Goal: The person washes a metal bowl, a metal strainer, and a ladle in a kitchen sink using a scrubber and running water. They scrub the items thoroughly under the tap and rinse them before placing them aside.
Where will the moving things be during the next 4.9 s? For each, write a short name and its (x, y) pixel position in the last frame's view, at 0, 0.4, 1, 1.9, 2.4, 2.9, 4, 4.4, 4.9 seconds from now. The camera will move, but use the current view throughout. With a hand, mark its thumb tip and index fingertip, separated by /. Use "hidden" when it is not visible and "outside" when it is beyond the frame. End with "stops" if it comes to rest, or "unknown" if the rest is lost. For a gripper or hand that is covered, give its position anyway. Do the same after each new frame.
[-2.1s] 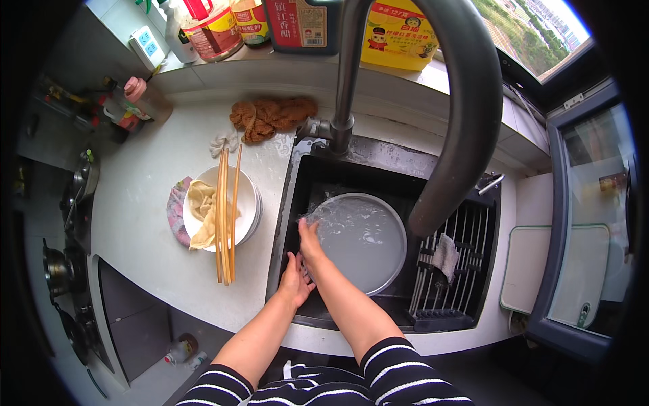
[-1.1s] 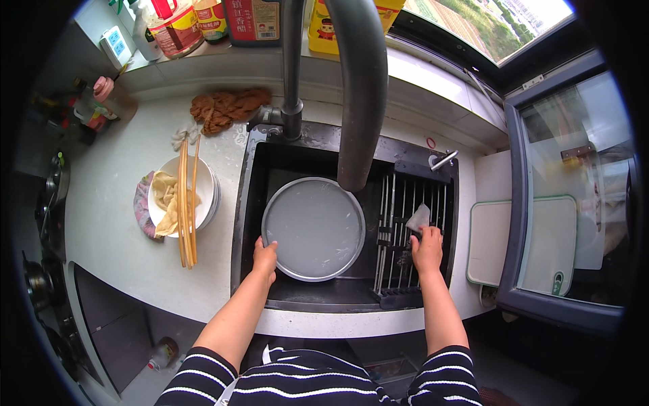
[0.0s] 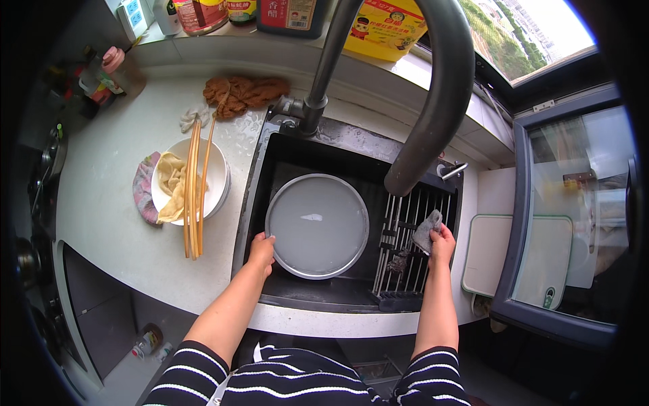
gray scrubbing cloth: (427, 231) (347, 249) (322, 175) (328, 179) (296, 180) (346, 269) (272, 219) (351, 225) (289, 266)
left hand: (274, 235)/(273, 230) (270, 233)/(270, 230) (255, 227)/(262, 229) (261, 225)/(265, 232) unknown
right hand: (432, 231)/(435, 220) (342, 258)/(342, 254) (311, 175)/(316, 175) (339, 178)/(328, 174) (288, 190)/(293, 182) (334, 264)/(345, 255) (277, 227)/(272, 220) (342, 186)/(342, 180) (273, 244)/(271, 247)

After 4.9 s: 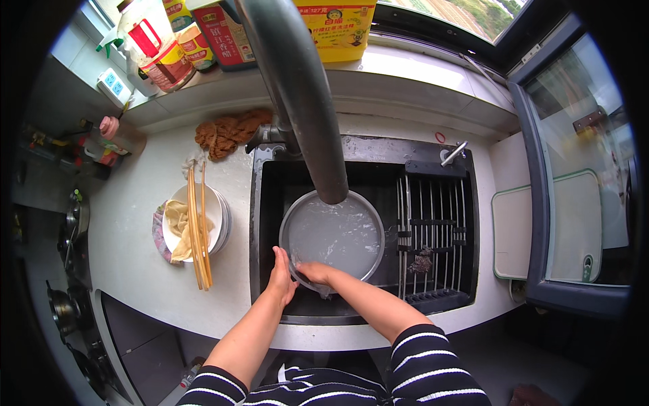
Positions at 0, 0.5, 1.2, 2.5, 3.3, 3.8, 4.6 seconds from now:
gray scrubbing cloth: (314, 284) (337, 253) (367, 212) (338, 284) (299, 223) (368, 242) (384, 226)
right hand: (293, 266)/(294, 269) (347, 224)/(338, 211) (357, 232)/(354, 220) (341, 289)/(341, 283) (304, 204)/(294, 210) (350, 266)/(361, 258) (363, 234)/(364, 230)

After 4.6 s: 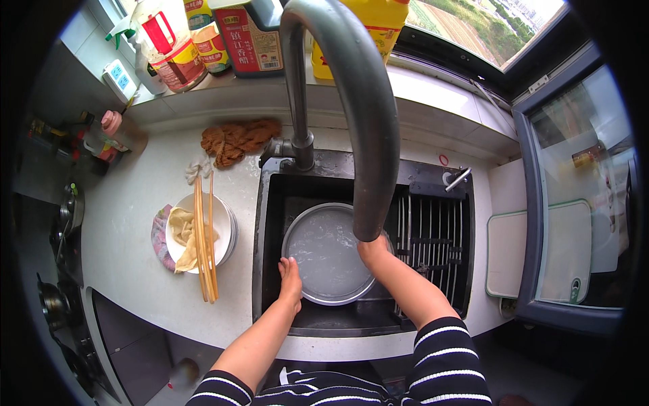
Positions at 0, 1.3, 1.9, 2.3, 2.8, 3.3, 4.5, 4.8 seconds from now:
gray scrubbing cloth: (384, 242) (304, 285) (370, 226) (338, 293) (296, 253) (319, 218) (306, 249) (322, 287)
left hand: (292, 258)/(284, 259) (281, 264)/(291, 271) (291, 274)/(292, 275) (291, 273)/(293, 275) (293, 273)/(294, 275) (295, 273)/(295, 276) (299, 275)/(296, 277) (302, 274)/(300, 276)
right hand: (363, 248)/(364, 244) (307, 296)/(308, 286) (373, 255)/(373, 247) (344, 302)/(341, 295) (293, 264)/(287, 251) (320, 213)/(311, 217) (311, 268)/(307, 262) (326, 294)/(324, 289)

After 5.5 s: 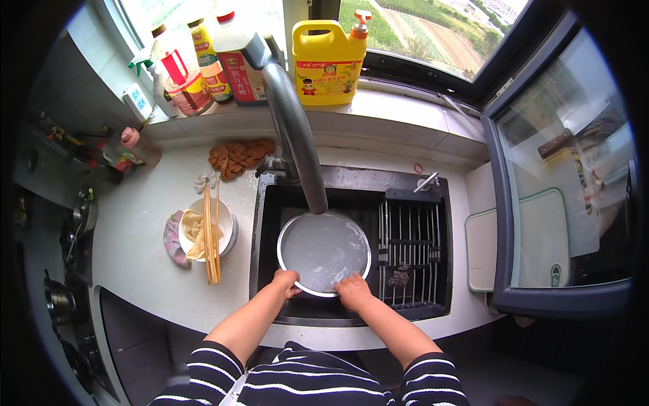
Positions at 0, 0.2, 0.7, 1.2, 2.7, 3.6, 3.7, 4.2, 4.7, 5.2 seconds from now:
metal bowl: (323, 253) (323, 255) (329, 286) (350, 292) (332, 263) (318, 252) (322, 252) (320, 255) (322, 261) (325, 263)
gray scrubbing cloth: (344, 280) (345, 280) (343, 290) (325, 293) (333, 290) (326, 276) (335, 266) (328, 265) (336, 259) (337, 259)
left hand: (298, 278)/(297, 272) (298, 278)/(297, 274) (299, 292)/(306, 299) (313, 305)/(326, 315) (294, 296)/(296, 277) (293, 287)/(278, 262) (297, 286)/(277, 263) (296, 287)/(276, 266) (298, 294)/(284, 268) (301, 293)/(286, 270)
right hand: (343, 293)/(339, 288) (345, 294)/(341, 290) (346, 300)/(354, 291) (333, 300)/(343, 288) (334, 281)/(333, 278) (303, 253)/(306, 244) (330, 275)/(331, 260) (338, 256)/(329, 247) (333, 247)/(333, 248) (333, 253)/(334, 251)

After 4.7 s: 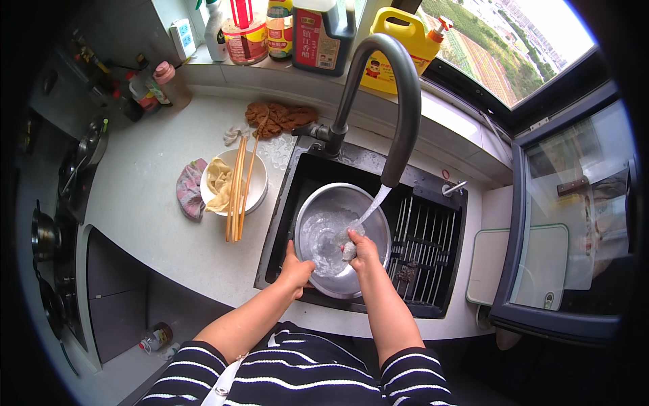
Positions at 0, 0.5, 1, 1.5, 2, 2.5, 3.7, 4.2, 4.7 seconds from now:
metal bowl: (342, 241) (343, 244) (341, 242) (355, 247) (347, 249) (339, 239) (349, 251) (345, 248) (344, 244)
gray scrubbing cloth: (351, 242) (351, 242) (347, 243) (335, 225) (339, 227) (341, 243) (355, 243) (349, 265) (327, 270)
left hand: (312, 269)/(300, 240) (313, 269)/(300, 243) (315, 267)/(294, 246) (320, 272)/(311, 245) (311, 276)/(307, 250) (310, 268)/(303, 246) (315, 276)/(310, 251) (312, 275)/(308, 253) (311, 272)/(306, 244)
right hand: (351, 230)/(349, 231) (349, 236)/(350, 234) (346, 237)/(346, 233) (341, 233)/(338, 218) (342, 231)/(343, 217) (341, 230)/(339, 230) (346, 239)/(347, 237) (345, 270)/(343, 264) (320, 268)/(321, 264)

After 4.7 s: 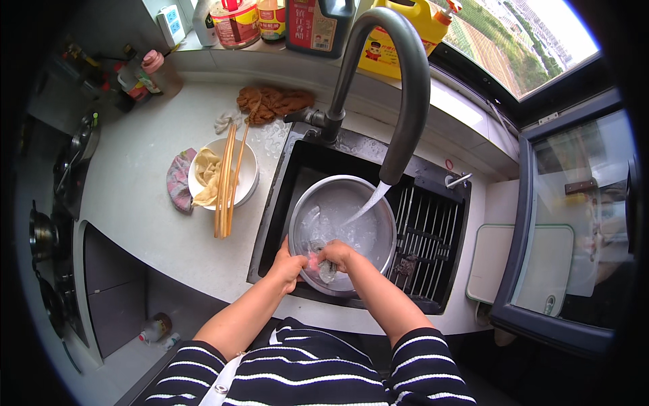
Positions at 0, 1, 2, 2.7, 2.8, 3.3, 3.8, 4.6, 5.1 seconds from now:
metal bowl: (342, 235) (339, 239) (339, 244) (338, 243) (338, 244) (337, 243) (338, 244) (333, 242) (329, 242)
gray scrubbing cloth: (323, 262) (333, 245) (338, 265) (304, 264) (298, 240) (327, 276) (377, 221) (337, 241) (321, 253)
left hand: (306, 265)/(302, 235) (304, 269)/(303, 247) (306, 272)/(302, 248) (305, 276)/(302, 256) (305, 275)/(305, 259) (307, 274)/(303, 256) (308, 275)/(297, 250) stops
right hand: (317, 259)/(317, 255) (325, 246)/(325, 242) (340, 271)/(331, 261) (307, 266)/(297, 258) (308, 241)/(299, 233) (329, 283)/(316, 275) (357, 233)/(359, 230) (342, 252)/(338, 244) (326, 265)/(320, 251)

